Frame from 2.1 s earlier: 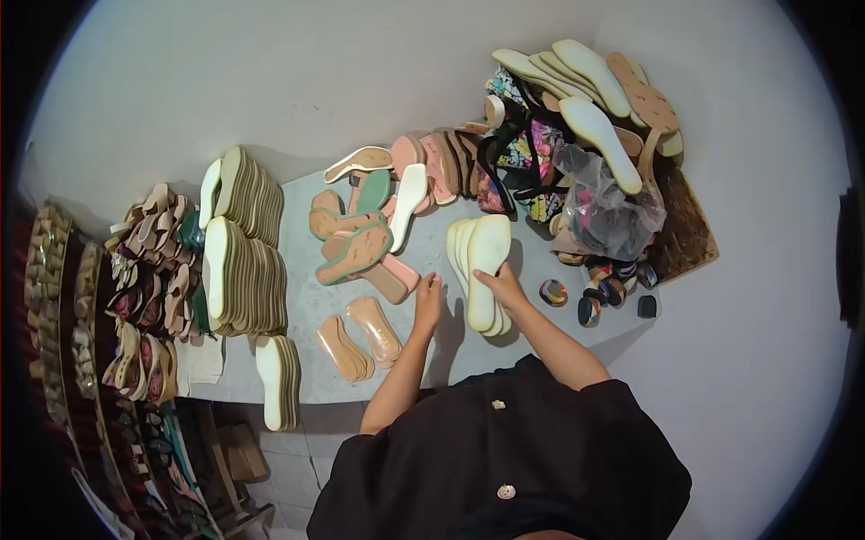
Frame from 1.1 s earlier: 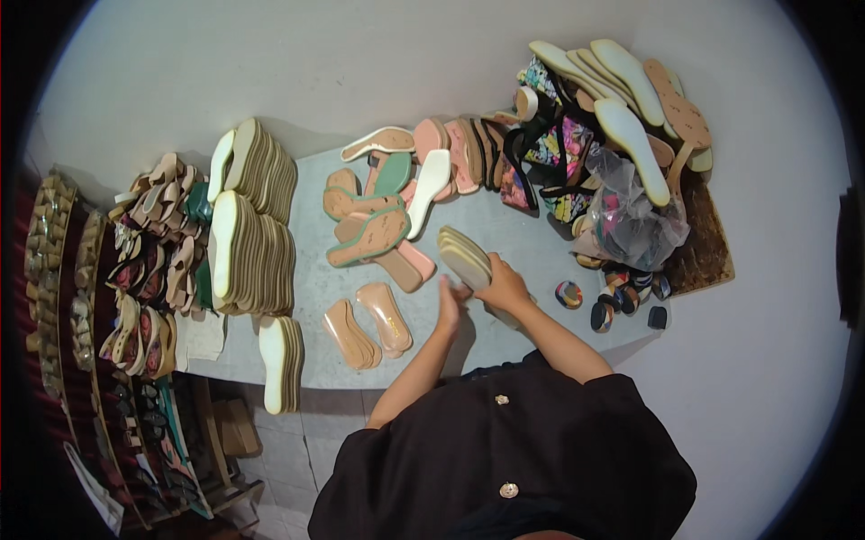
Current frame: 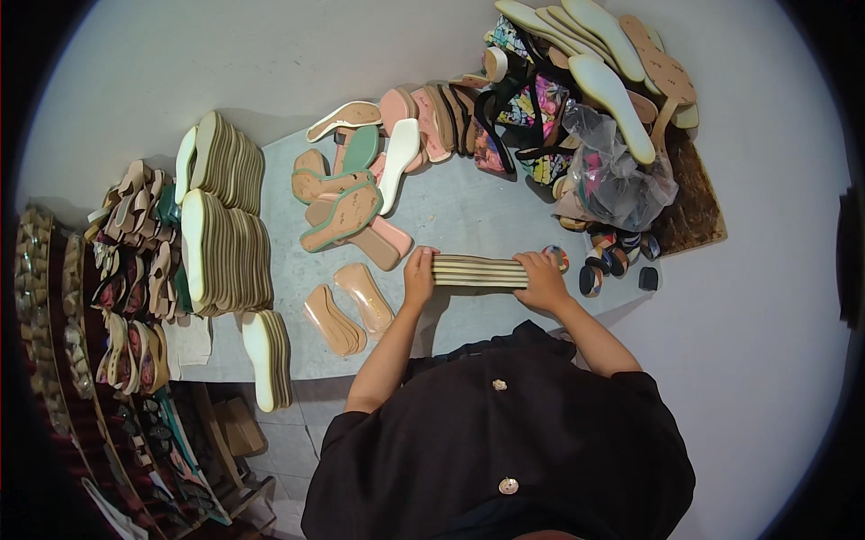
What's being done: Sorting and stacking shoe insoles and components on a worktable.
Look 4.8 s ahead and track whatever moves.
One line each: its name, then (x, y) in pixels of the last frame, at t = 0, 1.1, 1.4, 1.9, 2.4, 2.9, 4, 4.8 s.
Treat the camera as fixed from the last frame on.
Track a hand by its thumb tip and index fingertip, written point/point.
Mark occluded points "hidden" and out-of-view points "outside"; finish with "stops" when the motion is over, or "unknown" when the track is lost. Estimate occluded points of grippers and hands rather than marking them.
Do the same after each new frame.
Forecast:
small stack of cream insoles: (481, 271) (470, 270) (469, 278) (465, 276) (470, 276) (474, 272) (370, 365) (175, 285)
left hand: (428, 250)/(437, 255) (473, 288)/(474, 256) (486, 289)/(480, 266) (489, 286)/(487, 259) (474, 289)/(478, 258) (448, 284)/(445, 262) (369, 402)/(356, 362) (177, 305)/(182, 287)
right hand: (519, 290)/(516, 258) (539, 279)/(537, 255) (527, 280)/(532, 260) (530, 278)/(532, 256) (504, 295)/(505, 263) (503, 292)/(503, 258) (370, 389)/(376, 369) (204, 283)/(208, 253)

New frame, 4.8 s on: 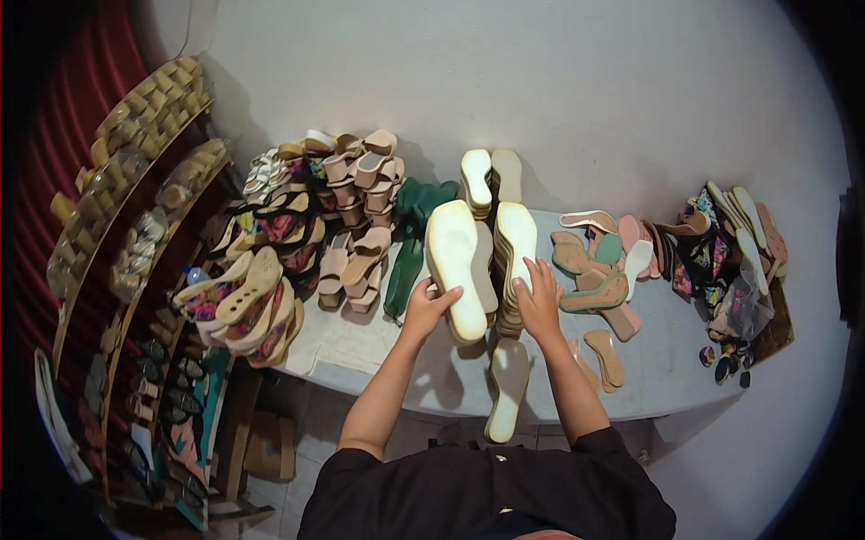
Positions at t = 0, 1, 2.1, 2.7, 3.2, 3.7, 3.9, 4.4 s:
small stack of cream insoles: (457, 270) (481, 256) stops
left hand: (458, 291)/(445, 278) (481, 264)/(463, 274) (474, 258)/(462, 231) (498, 366)/(485, 343) (617, 394)/(605, 367) (664, 341)/(655, 312) (676, 326)/(671, 297) (659, 343)/(648, 327)
right hand: (515, 285)/(527, 262) (511, 283)/(520, 266) (510, 286)/(524, 265) (662, 423)/(669, 414) (699, 431)/(705, 422) (730, 357)/(734, 350) (752, 314)/(755, 309) (752, 283)/(757, 283)

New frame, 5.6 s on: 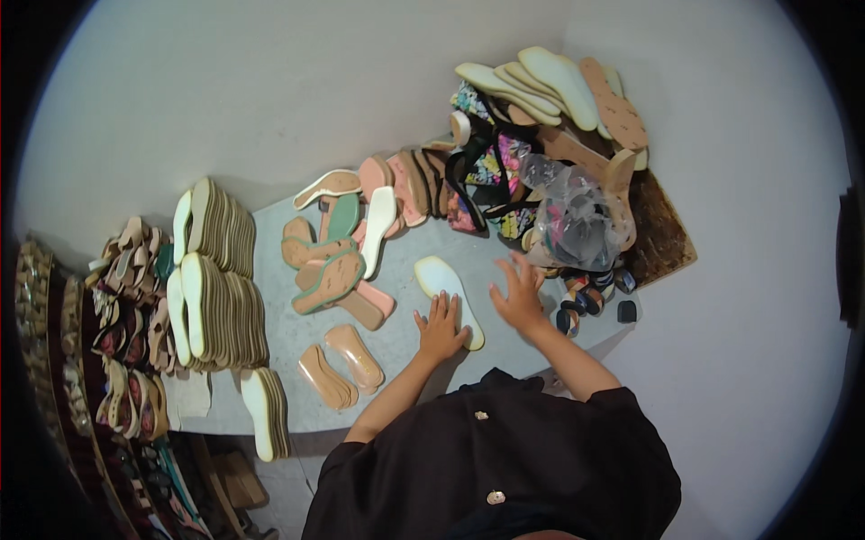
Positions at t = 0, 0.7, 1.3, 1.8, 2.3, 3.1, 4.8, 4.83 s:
cream insole: (562, 85) (558, 83) (473, 127) (455, 292) (452, 295) stops
pair of cream insoles: (503, 89) (503, 89) (503, 89) (503, 89) (503, 89) (503, 89) (417, 175) (419, 190)
right hand: (493, 288)/(498, 262) (575, 126)/(594, 97) (499, 192)/(503, 172) (467, 336)/(485, 306) (466, 342)/(481, 312) (469, 335)/(481, 305) (454, 212)/(452, 170) (451, 227)/(450, 185)

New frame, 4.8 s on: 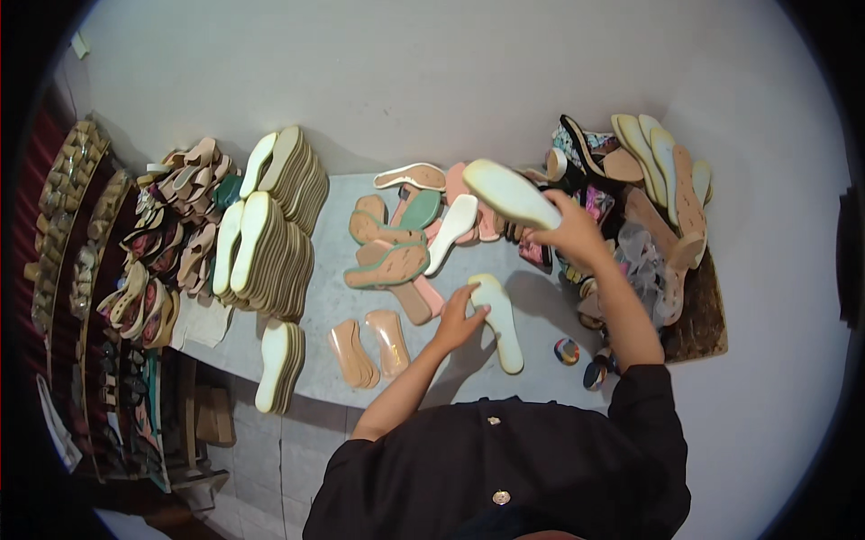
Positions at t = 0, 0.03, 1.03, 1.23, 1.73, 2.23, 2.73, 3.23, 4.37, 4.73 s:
cream insole: (497, 321) (498, 321) (447, 336) (453, 331) (457, 328) (479, 304) (496, 310) (500, 312) (504, 320) (504, 320)
pair of cream insoles: (514, 196) (510, 209) (505, 311) (504, 315) (497, 314) (500, 308) hidden hidden hidden hidden
left hand: (490, 315)/(483, 291) (486, 311)/(479, 287) (441, 316)/(438, 312) (452, 321)/(443, 313) (454, 318)/(447, 310) (479, 305)/(470, 297) (458, 304)/(446, 293) (485, 296)/(515, 286) (493, 324)/(500, 300) (496, 321)/(502, 298)
right hand: (536, 241)/(545, 201) (529, 254)/(539, 214) (508, 331)/(528, 311) (507, 337)/(529, 316) (497, 334)/(511, 315) (487, 347)/(501, 308) (497, 344)/(512, 311) (499, 353)/(523, 318) (685, 213)/(697, 198) (703, 208)/(711, 195)

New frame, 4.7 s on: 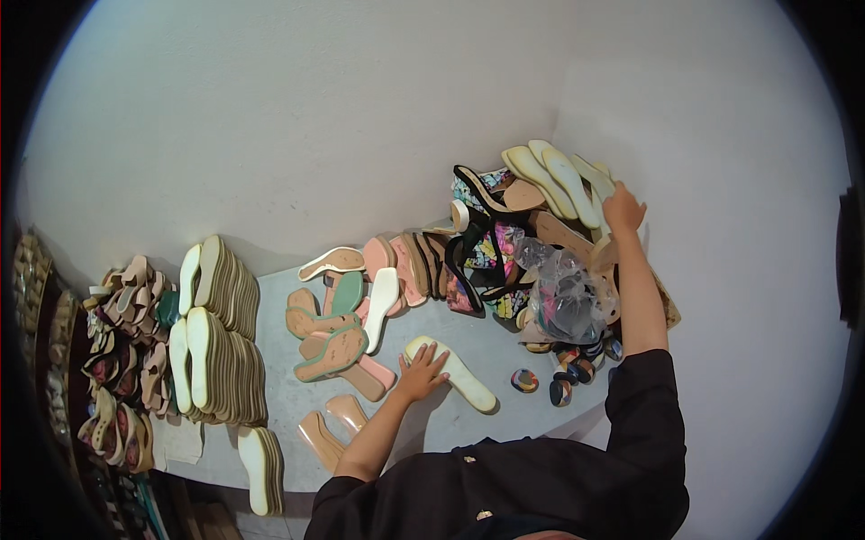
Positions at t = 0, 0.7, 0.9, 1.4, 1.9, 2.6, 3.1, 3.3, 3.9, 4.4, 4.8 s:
cream insole: (454, 373) (454, 373) (454, 373) (461, 363) (476, 357) (469, 369) (469, 369) (469, 369) hidden hidden hidden
cream insole with tan back: (599, 186) (411, 359) (388, 378) (412, 391) (424, 379) stops
cream insole: (572, 185) (572, 185) (572, 185) (572, 185) (572, 185) (566, 178) (562, 166) (494, 277) (465, 363) stops
left hand: (448, 377)/(446, 354) (410, 359)/(392, 336) (385, 379)/(379, 373) (403, 385)/(397, 383) (429, 379)/(413, 359) (440, 388)/(428, 367) (445, 387)/(432, 365) (440, 386)/(424, 365) (442, 386)/(427, 365) (441, 384)/(428, 364) (471, 366)/(467, 343)
right hand: (608, 203)/(613, 187) (423, 330)/(414, 300) (426, 359)/(434, 321) (469, 385)/(474, 353) (478, 383)/(493, 350) (549, 207)/(557, 189) (573, 202)/(580, 187) (495, 327)/(510, 292) (471, 395)/(482, 374) (466, 394)/(481, 373) (472, 395)/(472, 377)

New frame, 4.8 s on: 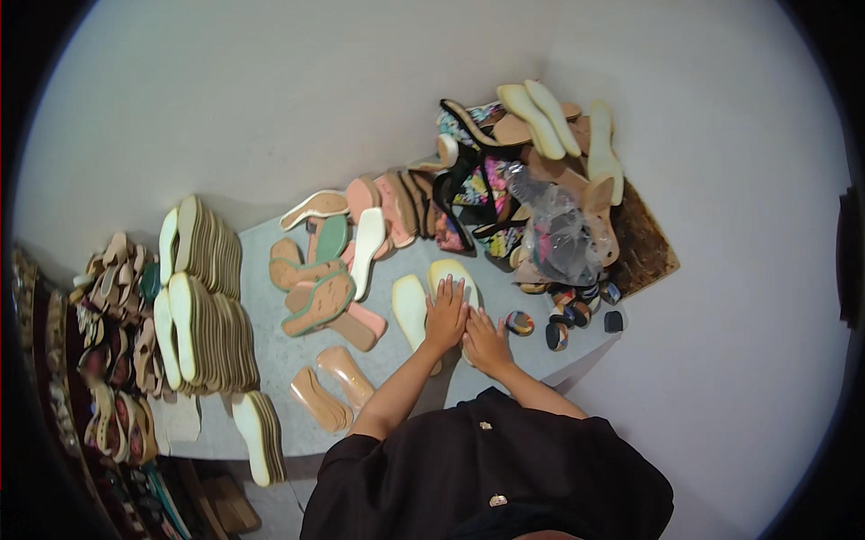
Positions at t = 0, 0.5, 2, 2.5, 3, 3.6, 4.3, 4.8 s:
cream insole: (604, 151) (600, 148) (440, 290) (470, 295) (461, 301) (464, 313) stops
loose bunch of cream insoles: (539, 119) (539, 119) (539, 119) (539, 119) (539, 119) (539, 119) (531, 119) (537, 99)
left hand: (465, 307)/(460, 283) (472, 310)/(468, 287) (439, 292)/(446, 288) (453, 310)/(439, 294) unknown
right hand: (467, 338)/(467, 318) (608, 171)/(614, 162) (478, 301)/(494, 256) (471, 347)/(482, 305) (461, 349)/(475, 308) (515, 281)/(523, 261) (535, 144)/(564, 136) (539, 135)/(570, 110)

